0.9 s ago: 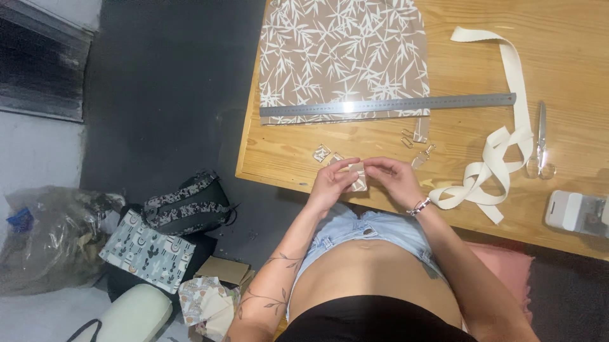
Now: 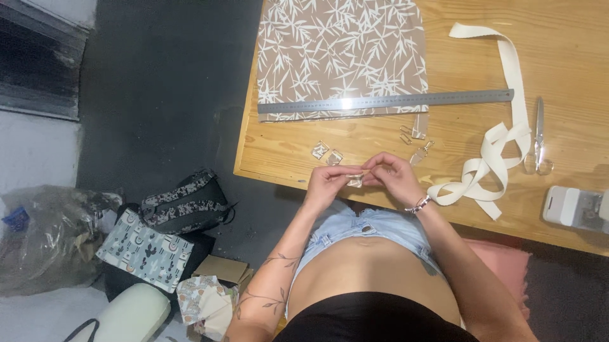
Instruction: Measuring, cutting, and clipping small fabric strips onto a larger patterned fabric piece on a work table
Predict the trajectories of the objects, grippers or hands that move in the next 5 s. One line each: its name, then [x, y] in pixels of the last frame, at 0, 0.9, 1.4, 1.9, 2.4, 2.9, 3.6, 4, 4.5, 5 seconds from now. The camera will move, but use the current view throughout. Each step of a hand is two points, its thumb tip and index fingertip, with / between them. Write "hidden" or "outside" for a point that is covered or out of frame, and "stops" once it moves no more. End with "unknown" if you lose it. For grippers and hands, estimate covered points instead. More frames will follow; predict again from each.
small beige patterned fabric strip: [355, 180] [357, 173] [356, 167] [354, 177] [356, 179] [353, 178] [360, 164] [357, 164] [359, 177] [353, 176]
small metal ring: [405, 140] [405, 140] [404, 136] [369, 168] [363, 168] [359, 170] [366, 158] [360, 155] hidden hidden
left hand: [352, 177]/[361, 168] [357, 174]/[356, 166] [356, 178]/[355, 165] [357, 170]/[356, 164] [361, 172]/[361, 167] [360, 175]/[354, 168] [365, 165]/[360, 160] [358, 161]/[358, 153] [362, 175]/[355, 157] [354, 177]/[349, 164]
right hand: [369, 171]/[365, 165] [363, 173]/[363, 165] [403, 143]/[405, 138] [373, 168]/[372, 158] [367, 174]/[364, 167] [364, 180]/[361, 168] [369, 164]/[369, 159] [362, 167]/[359, 159] [363, 171]/[363, 163] [356, 171]/[355, 168]

